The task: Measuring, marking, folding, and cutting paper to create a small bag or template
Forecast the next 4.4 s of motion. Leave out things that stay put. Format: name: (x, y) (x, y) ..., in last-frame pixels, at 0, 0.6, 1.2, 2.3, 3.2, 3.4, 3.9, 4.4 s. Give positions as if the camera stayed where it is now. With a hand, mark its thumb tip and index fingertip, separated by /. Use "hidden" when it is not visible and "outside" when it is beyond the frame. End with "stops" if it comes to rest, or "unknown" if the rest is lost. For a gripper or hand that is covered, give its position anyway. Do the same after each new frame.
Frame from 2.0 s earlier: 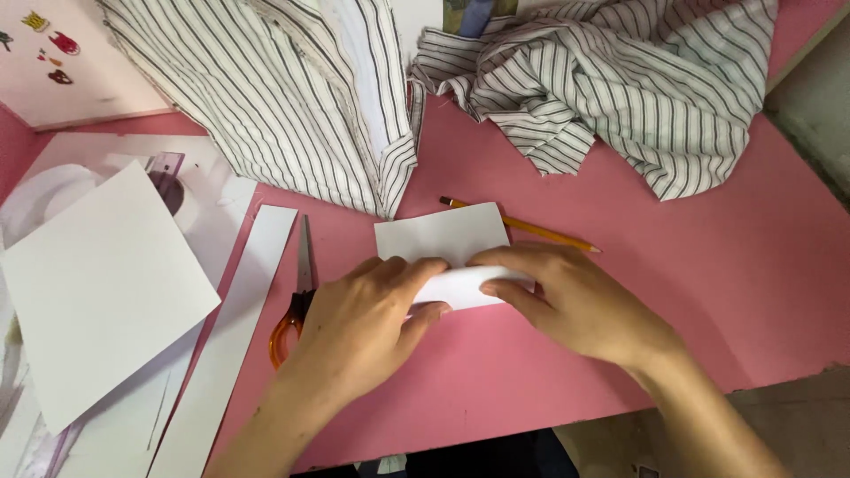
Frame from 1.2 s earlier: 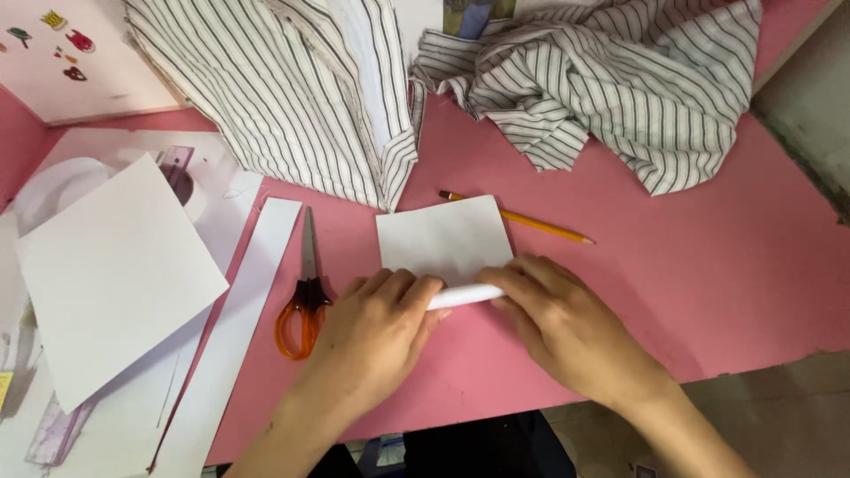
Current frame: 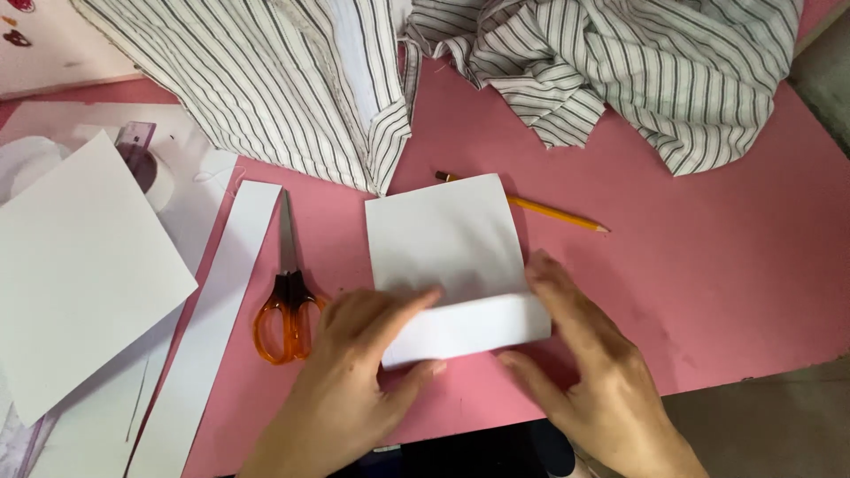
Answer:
creased white paper sheet: (449, 276) (477, 346) (453, 361) (473, 375) (470, 308) (464, 308) (463, 315) (455, 310)
left hand: (439, 364)/(436, 297) (412, 301)/(447, 314) (434, 341)/(451, 289) (473, 455)/(455, 299) (407, 235)/(409, 233) (408, 212)/(414, 164) (396, 324)/(437, 314) (446, 405)/(448, 356)
right hand: (506, 361)/(533, 269) (520, 388)/(553, 386) (468, 352)/(457, 283) (634, 288)/(581, 255) outside/(532, 376) (561, 394)/(532, 392) (526, 357)/(513, 350) (509, 387)/(514, 348)

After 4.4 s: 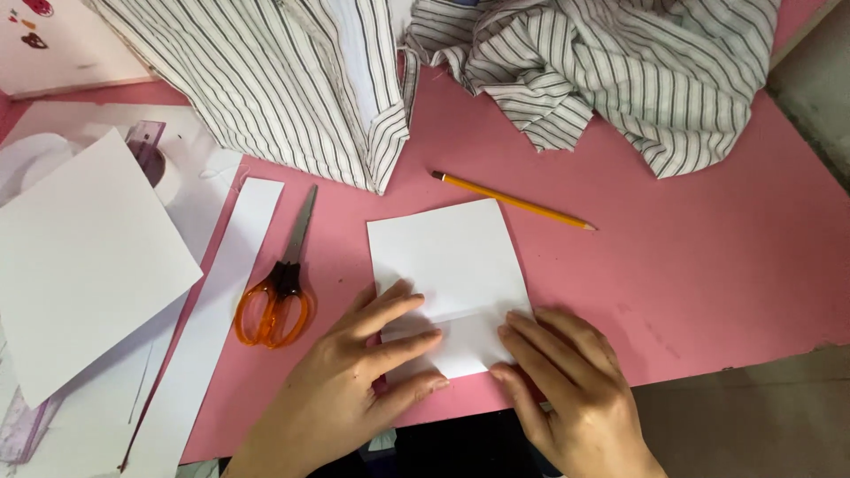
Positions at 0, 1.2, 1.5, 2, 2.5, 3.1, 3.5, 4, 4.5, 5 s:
creased white paper sheet: (449, 293) (444, 290) (444, 289) (444, 290) (447, 287) (446, 290) (451, 291) (454, 288) (440, 303) (425, 356)
left hand: (440, 382)/(442, 337) (434, 364)/(433, 330) (435, 360)/(434, 328) (435, 365)/(434, 332) (432, 358)/(436, 330) (407, 384)/(424, 330) (412, 389)/(429, 331) (415, 353)/(398, 205) (385, 263)/(398, 205) (401, 457)/(435, 423)
right hand: (500, 366)/(504, 330) (494, 352)/(490, 321) (493, 353)/(490, 321) (451, 405)/(470, 331) (458, 421)/(491, 333) (457, 445)/(458, 360) outside/(415, 376) (480, 448)/(502, 352) (507, 420)/(502, 353) (476, 307)/(426, 276)

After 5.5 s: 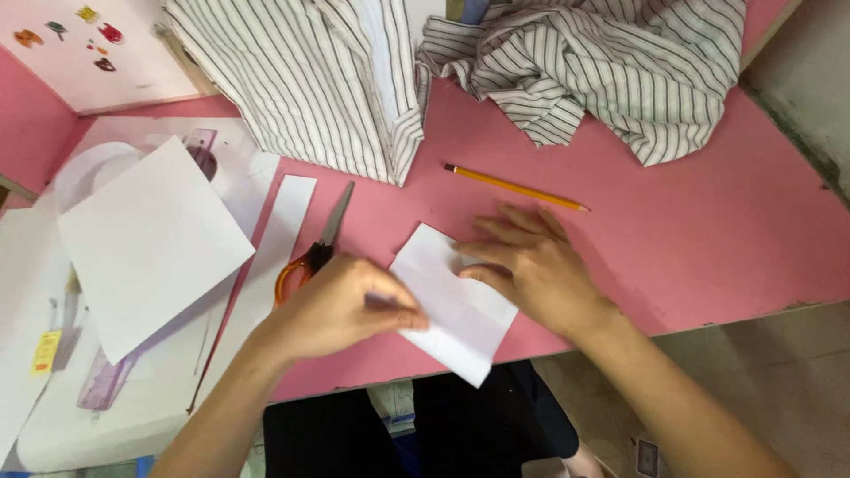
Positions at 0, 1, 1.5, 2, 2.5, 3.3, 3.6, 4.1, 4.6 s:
left hand: (426, 330)/(423, 331) (450, 315)/(444, 291) (447, 335)/(441, 292) (446, 333)/(441, 290) (445, 331)/(440, 289) (458, 333)/(460, 304) (468, 332)/(460, 307) (392, 299)/(392, 283) (383, 312)/(390, 276)
right hand: (465, 275)/(465, 249) (468, 326)/(452, 297) (469, 328)/(455, 276) (469, 316)/(454, 281) (487, 301)/(455, 276) (495, 307)/(457, 269) (486, 321)/(458, 305) stops

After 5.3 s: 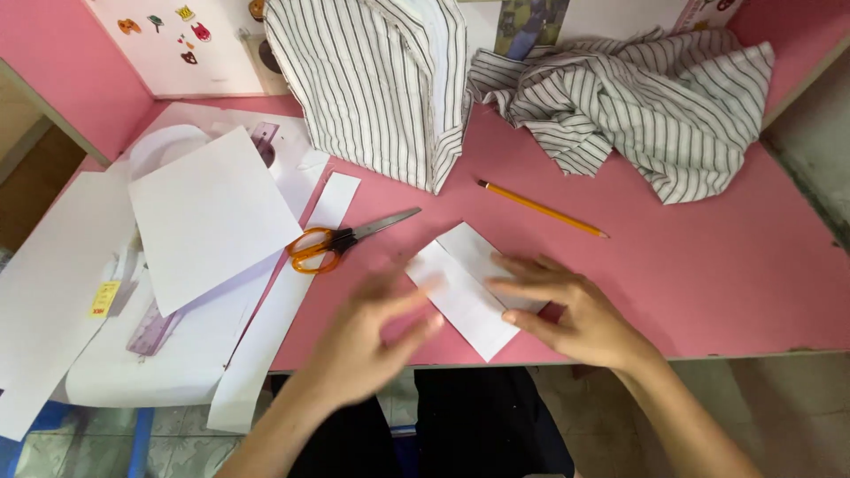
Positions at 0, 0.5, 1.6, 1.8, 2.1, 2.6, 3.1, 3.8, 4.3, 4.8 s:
creased white paper sheet: (473, 288) (475, 297) (482, 320) (490, 332) (498, 293) (513, 347) (495, 345) (488, 350) (486, 348) (492, 335)
left hand: (437, 325)/(443, 280) (418, 306)/(422, 286) (424, 345)/(417, 350) (434, 309)/(442, 298) (482, 295)/(493, 260) (484, 305)/(494, 267) (482, 301)/(479, 260) (479, 275)/(484, 270) (479, 269)/(486, 276) (487, 271)/(494, 272)
right hand: (506, 317)/(487, 284) (520, 346)/(492, 269) (548, 269)/(561, 235) (528, 286)/(534, 246) (530, 302)/(534, 249) (521, 303)/(532, 253) (519, 306)/(539, 265) (525, 307)/(525, 278) (522, 309)/(526, 269) (526, 273)/(519, 268)

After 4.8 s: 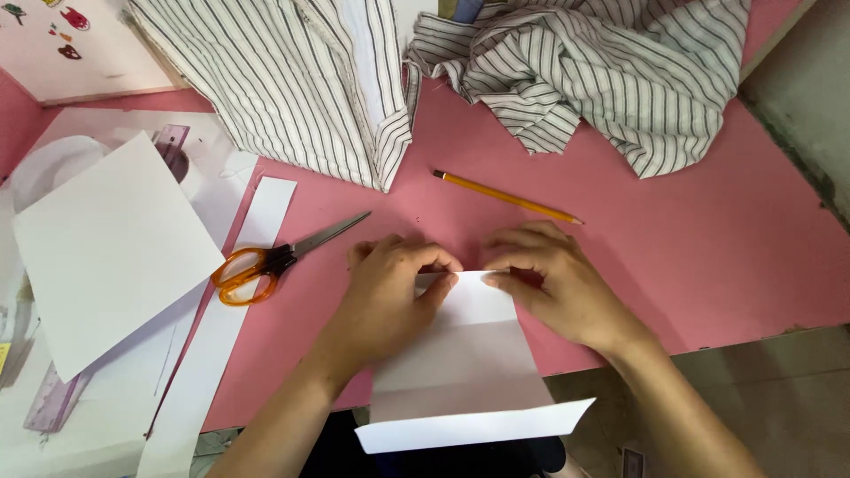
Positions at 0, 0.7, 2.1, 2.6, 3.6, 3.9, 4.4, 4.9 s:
creased white paper sheet: (460, 358) (461, 357) (479, 336) (456, 356) (456, 352) (452, 352) (463, 340) (483, 355)
left hand: (448, 283)/(456, 284) (415, 278)/(429, 292) (474, 279)/(471, 259) (496, 275)/(515, 268) (496, 255)/(503, 252) (493, 253)/(500, 249) (474, 264)/(478, 263) (485, 278)/(483, 273)
right hand: (494, 280)/(485, 273) (504, 274)/(491, 276) (535, 263)/(516, 257) (526, 281)/(510, 266) (532, 256)/(508, 235) (524, 251)/(509, 248) (518, 259)/(504, 251) (525, 267)/(510, 262)

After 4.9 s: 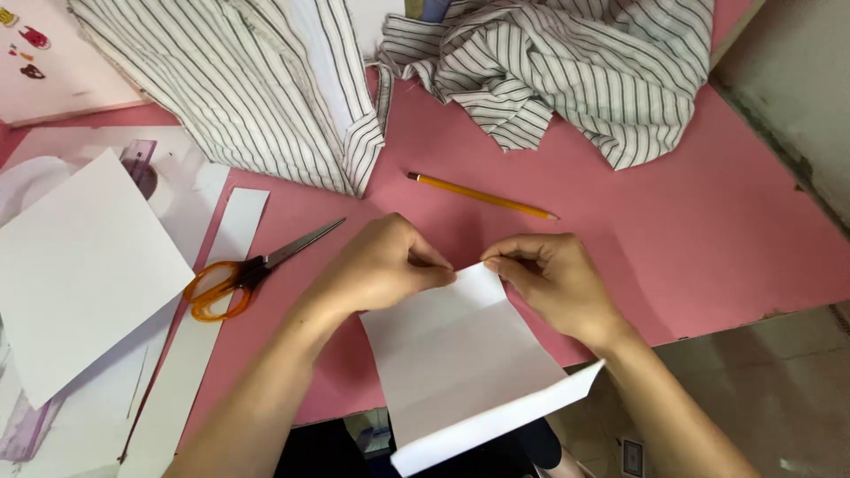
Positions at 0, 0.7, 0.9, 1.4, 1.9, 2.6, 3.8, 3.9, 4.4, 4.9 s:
creased white paper sheet: (458, 361) (469, 378) (468, 373) (469, 364) (447, 346) (442, 358) (442, 362) stops
left hand: (456, 283)/(454, 278) (473, 278)/(478, 272) (463, 272)/(474, 272) (380, 291)/(395, 276) (398, 270)/(406, 259) (433, 264)/(430, 264) (443, 265)/(435, 268) (442, 266)/(438, 266) (455, 274)/(457, 262) (450, 272)/(455, 277)
right hand: (498, 269)/(483, 265) (484, 271)/(472, 265) (486, 266)/(476, 258) (497, 251)/(486, 245) (480, 280)/(470, 246) (482, 274)/(469, 259) (495, 265)/(472, 256) (494, 263)/(471, 253) (504, 260)/(475, 249) (501, 282)/(483, 258)

